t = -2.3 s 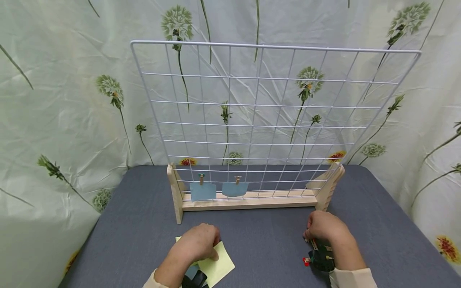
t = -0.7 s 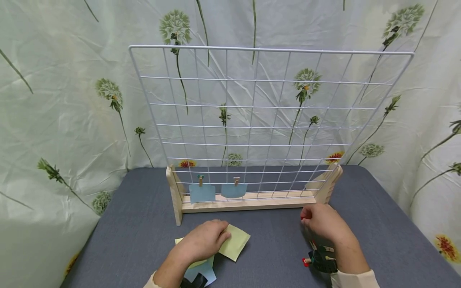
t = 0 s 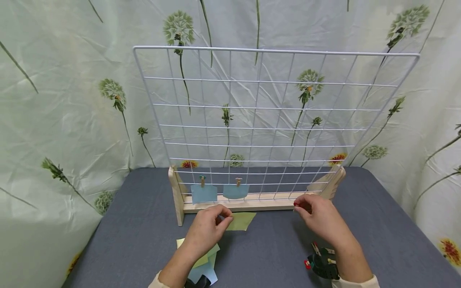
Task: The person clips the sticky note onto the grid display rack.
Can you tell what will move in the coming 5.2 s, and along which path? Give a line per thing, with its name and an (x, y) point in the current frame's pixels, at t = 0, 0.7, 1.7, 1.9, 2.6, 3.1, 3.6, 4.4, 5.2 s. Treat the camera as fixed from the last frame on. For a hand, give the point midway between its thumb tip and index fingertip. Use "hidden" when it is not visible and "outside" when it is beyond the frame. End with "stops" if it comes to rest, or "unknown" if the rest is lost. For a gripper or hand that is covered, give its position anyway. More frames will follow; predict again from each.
yellow sticky note: (240, 221) (242, 217) (248, 210) (250, 209) (261, 204) (265, 202) (266, 200) (269, 195) (269, 194)
wooden clothespin with red ornament: (296, 207) (293, 202) (283, 194) (281, 190) (280, 184) (279, 183) (280, 183) (277, 184) (274, 184)
left hand: (230, 220) (231, 217) (237, 210) (240, 209) (251, 203) (256, 200) (258, 199) (259, 192) (259, 192)
right hand: (294, 210) (292, 202) (283, 194) (281, 192) (280, 186) (281, 185) (281, 184) (277, 186) (274, 186)

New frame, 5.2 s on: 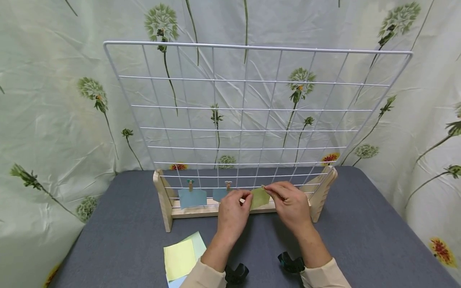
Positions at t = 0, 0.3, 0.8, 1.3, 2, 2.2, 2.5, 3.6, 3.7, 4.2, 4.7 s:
left hand: (250, 195) (250, 195) (250, 195) (250, 195) (250, 197) (249, 197) (248, 197) (251, 214) (250, 217) (237, 227) (199, 239)
right hand: (264, 189) (264, 189) (262, 189) (263, 189) (266, 186) (269, 185) (273, 184) (280, 200) (281, 204) (287, 218) (295, 233)

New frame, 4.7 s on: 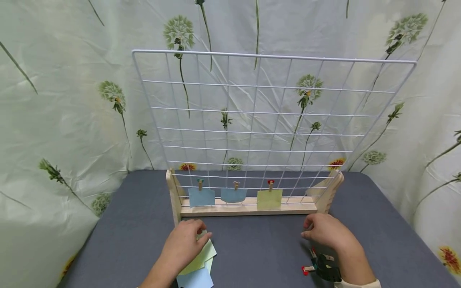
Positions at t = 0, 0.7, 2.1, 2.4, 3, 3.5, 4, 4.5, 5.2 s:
yellow sticky note: (192, 260) (192, 260) (187, 259) (183, 263) (182, 263) (182, 264) (180, 262) (180, 258) (181, 253)
wooden clothespin with red ornament: (313, 253) (313, 253) (313, 253) (311, 256) (309, 255) (309, 254) (308, 244) (305, 231) (305, 219)
left hand: (207, 236) (194, 237) (178, 250) (177, 248) (178, 248) (178, 249) (176, 247) (175, 244) (176, 240)
right hand: (301, 235) (308, 249) (309, 252) (307, 252) (306, 251) (307, 251) (303, 239) (303, 234) (303, 223)

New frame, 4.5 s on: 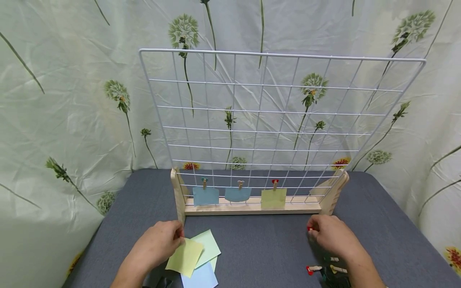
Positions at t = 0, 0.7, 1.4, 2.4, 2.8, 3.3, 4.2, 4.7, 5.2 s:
yellow sticky note: (185, 257) (186, 251) (202, 238) (225, 230) (240, 226) (260, 220) (281, 214) (294, 210) (300, 210)
wooden clothespin with red ornament: (310, 230) (310, 219) (310, 211) (326, 197) (326, 197) (326, 195) (319, 192) (318, 190) (316, 187)
left hand: (180, 242) (180, 239) (194, 230) (214, 222) (228, 222) (247, 215) (270, 210) (282, 203) (288, 202)
right hand: (308, 234) (308, 223) (309, 214) (324, 199) (324, 197) (325, 197) (319, 194) (320, 191) (318, 188)

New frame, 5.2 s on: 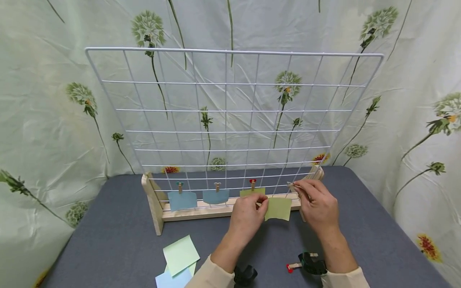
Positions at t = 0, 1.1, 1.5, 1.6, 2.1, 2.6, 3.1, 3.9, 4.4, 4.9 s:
yellow sticky note: (278, 209) (284, 198) stops
left hand: (266, 201) (273, 193) (275, 192) (276, 191) (276, 190) (273, 191) (268, 195) (265, 204) (260, 210) (252, 215)
right hand: (294, 186) (289, 188) (288, 188) (287, 187) (286, 187) (287, 186) (290, 185) (286, 199) (282, 216) (284, 236)

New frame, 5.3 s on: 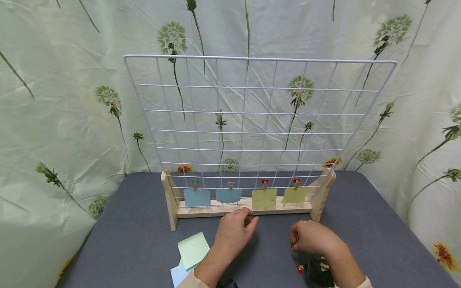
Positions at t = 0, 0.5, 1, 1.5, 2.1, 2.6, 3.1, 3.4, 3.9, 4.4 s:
wooden clothespin with red ornament: (301, 269) (301, 269) (301, 269) (301, 269) (300, 269) (298, 263) (296, 262) (295, 261) (293, 259) (290, 259)
left hand: (253, 219) (247, 220) (228, 227) (203, 234) (187, 250) (184, 249) (183, 245) stops
right hand: (294, 250) (297, 257) (296, 262) (300, 267) (300, 269) (296, 266) (296, 266) (296, 267) (292, 267) (290, 264)

